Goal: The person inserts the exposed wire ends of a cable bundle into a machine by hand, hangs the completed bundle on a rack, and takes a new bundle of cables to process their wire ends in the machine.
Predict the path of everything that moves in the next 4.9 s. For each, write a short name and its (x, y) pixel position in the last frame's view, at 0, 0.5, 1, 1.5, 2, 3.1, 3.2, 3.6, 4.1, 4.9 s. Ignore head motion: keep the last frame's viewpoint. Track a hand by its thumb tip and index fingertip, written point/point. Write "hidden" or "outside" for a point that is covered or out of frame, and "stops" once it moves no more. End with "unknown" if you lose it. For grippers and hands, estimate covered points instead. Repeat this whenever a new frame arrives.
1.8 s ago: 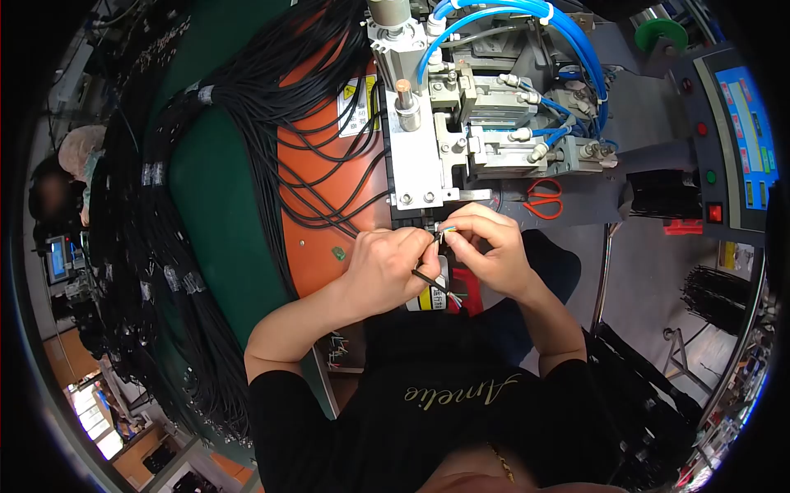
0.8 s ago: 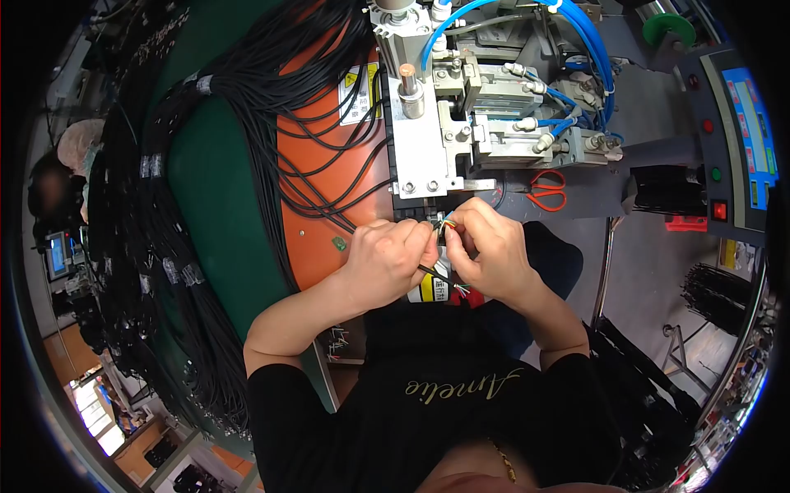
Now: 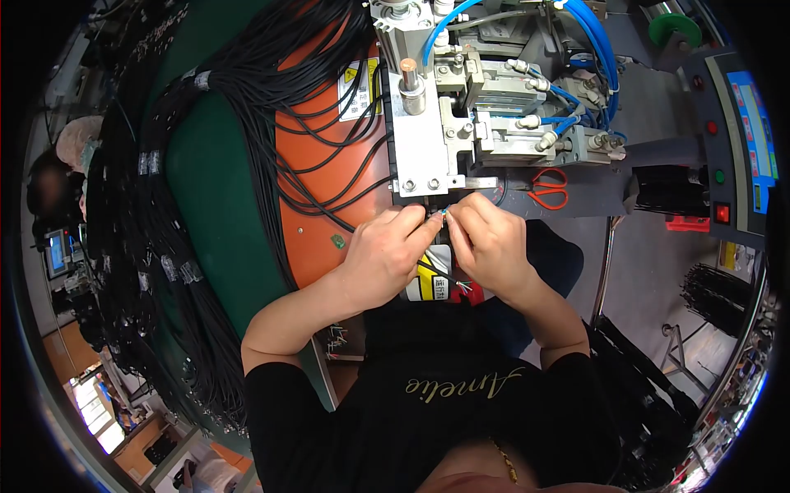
left hand: (409, 245)/(439, 217) (404, 242)/(426, 217) (390, 218)/(388, 205) (434, 252)/(448, 235) (433, 237)/(431, 234) (431, 232)/(432, 247) (432, 235)/(433, 250) (431, 243)/(425, 252) (429, 243)/(421, 241) (416, 238)/(428, 215)
right hand: (452, 218)/(454, 214) (454, 212)/(456, 210) (453, 257)/(443, 236) (462, 224)/(453, 216) (444, 250)/(441, 208) (456, 226)/(439, 214) (453, 228)/(438, 218) (451, 229)/(440, 221) (446, 227)/(449, 219) (455, 221)/(457, 218)

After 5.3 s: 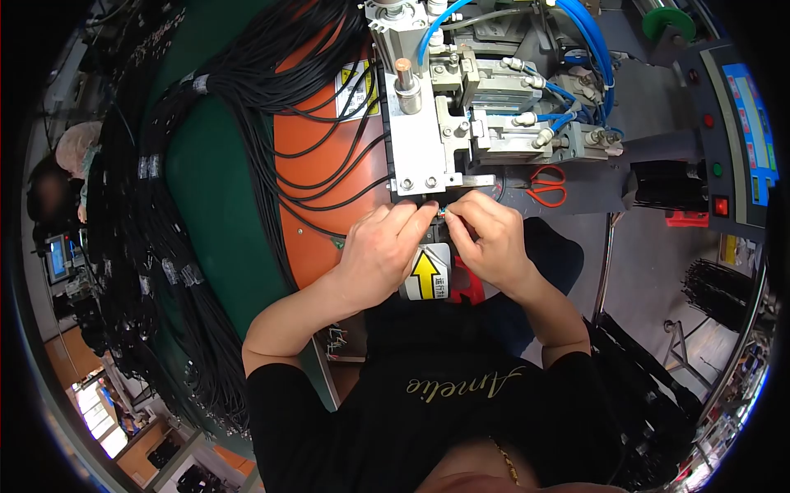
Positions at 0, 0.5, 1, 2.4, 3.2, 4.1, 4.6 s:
bundle of black cables with exposed wire ends: (248, 102) (249, 101) (246, 103) (234, 100) (200, 121) (249, 96) (248, 97)
left hand: (412, 233)/(430, 211) (416, 242)/(440, 217) (420, 241)/(435, 214) (272, 199)/(247, 175) (255, 266)/(262, 220) (418, 234)/(425, 215) (432, 237)/(425, 227)
right hand: (452, 214)/(454, 212) (451, 215)/(453, 213) (453, 211)/(456, 210) (349, 340)/(344, 331) (317, 329)/(309, 261) (453, 222)/(442, 207) (437, 219)/(441, 197)

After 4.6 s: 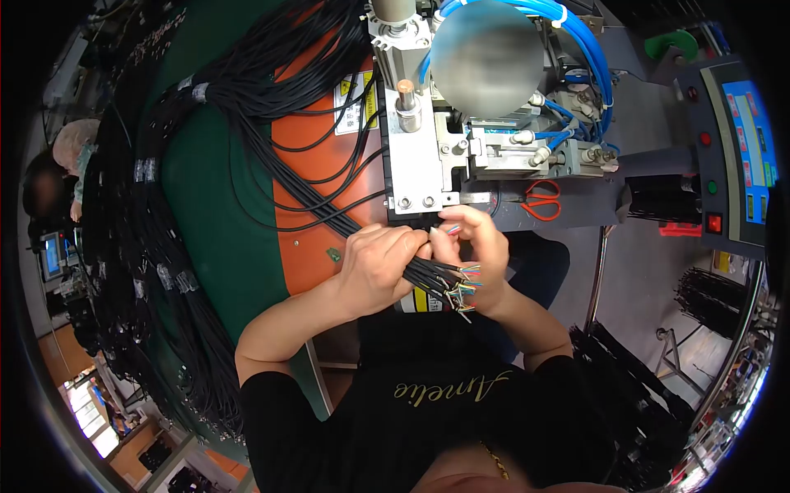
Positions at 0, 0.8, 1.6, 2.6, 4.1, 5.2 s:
left hand: (428, 252)/(421, 243) (433, 249)/(421, 248) (402, 266)/(425, 232) (411, 256)/(430, 229) (433, 258)/(439, 245) (418, 262)/(426, 259)
right hand: (433, 235)/(438, 214) (453, 234)/(439, 223) (449, 232)/(451, 231) (445, 231)/(448, 223) (446, 232)/(450, 213) (448, 253)/(435, 240)

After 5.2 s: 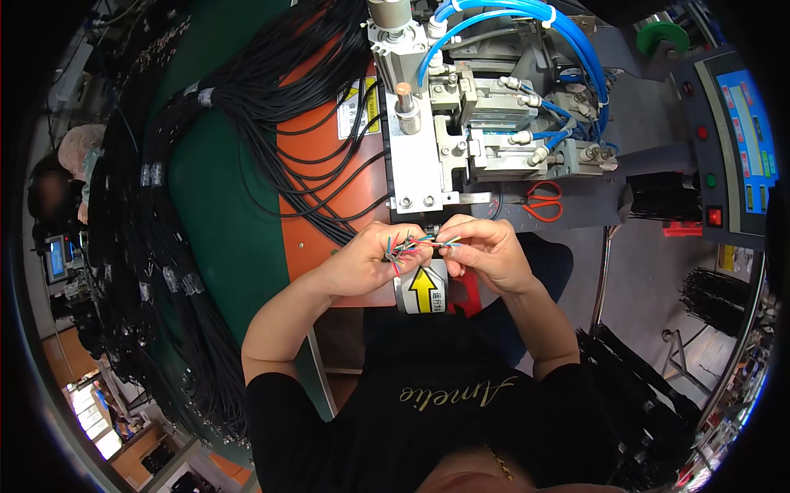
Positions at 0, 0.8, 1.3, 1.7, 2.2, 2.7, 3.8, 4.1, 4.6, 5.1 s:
left hand: (420, 262)/(428, 259) (411, 267)/(430, 231) (409, 264)/(438, 233) (412, 258)/(432, 231) (371, 260)/(388, 232) (419, 258)/(423, 241) (421, 256)/(419, 258) (425, 266)/(423, 257) (407, 262)/(429, 230) (418, 257)/(435, 229)
right hand: (449, 253)/(437, 240) (452, 239)/(455, 234) (449, 232)/(450, 230) (451, 237)/(452, 229) (453, 229)/(455, 218) (459, 241)/(448, 234) (447, 243)/(432, 232) (445, 240)/(439, 233) (448, 236)/(451, 230) (452, 237)/(452, 228)

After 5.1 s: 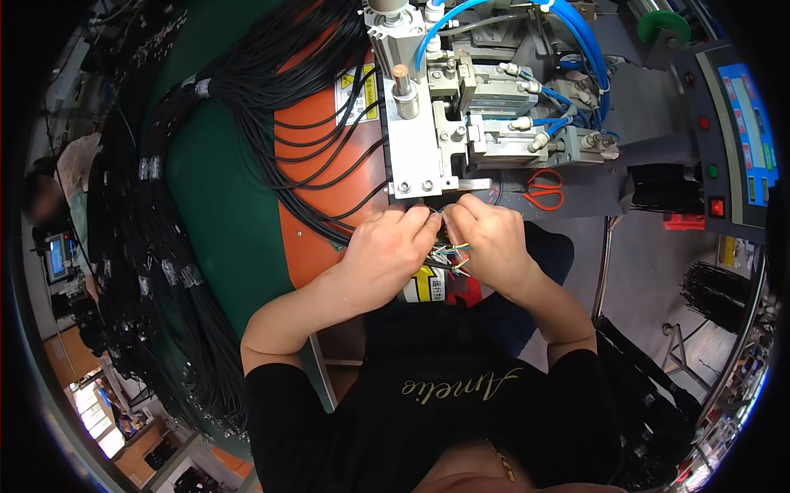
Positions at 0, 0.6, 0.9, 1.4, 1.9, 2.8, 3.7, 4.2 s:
bundle of black cables with exposed wire ends: (249, 106) (249, 102) (249, 104) (246, 105) (248, 106) (250, 105) (249, 104) (254, 87)
left hand: (417, 244)/(434, 215) (374, 240)/(389, 217) (417, 251)/(425, 230) (413, 249)/(422, 228) (425, 253)/(424, 242) (399, 249)/(430, 213) (411, 250)/(436, 214) (373, 245)/(393, 216)
right hand: (451, 225)/(451, 215) (455, 216)/(454, 205) (444, 238)/(437, 211) (447, 229)/(432, 219) (445, 229)/(439, 225) (447, 219)/(449, 216) (448, 221)/(451, 215) (451, 210)/(455, 206)

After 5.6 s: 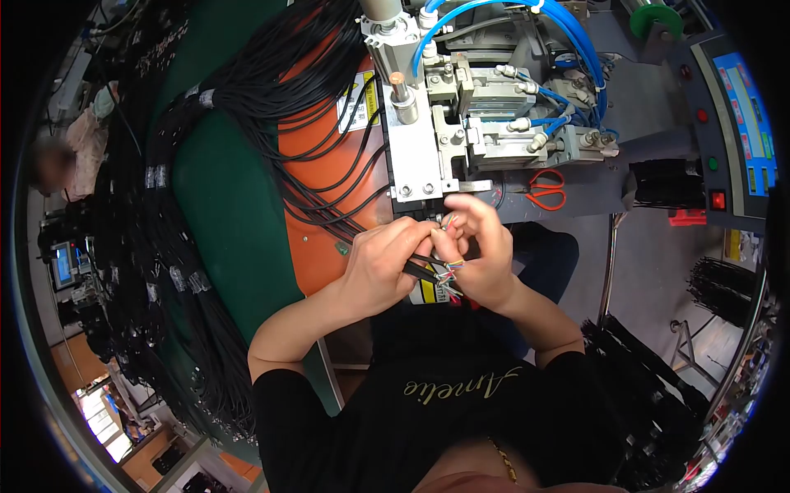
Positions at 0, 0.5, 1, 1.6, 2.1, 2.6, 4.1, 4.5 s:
left hand: (430, 245)/(432, 230) (431, 239)/(428, 231) (432, 245)/(431, 231) (425, 240)/(424, 231) (409, 247)/(425, 218) (405, 251)/(433, 219) (414, 246)/(435, 220) (392, 243)/(403, 221)
right hand: (435, 234)/(444, 205) (454, 246)/(446, 221) (456, 228)/(445, 232) (448, 230)/(448, 219) (449, 222)/(452, 218) (449, 225)/(452, 218) (447, 217)/(448, 210) (450, 217)/(451, 219)

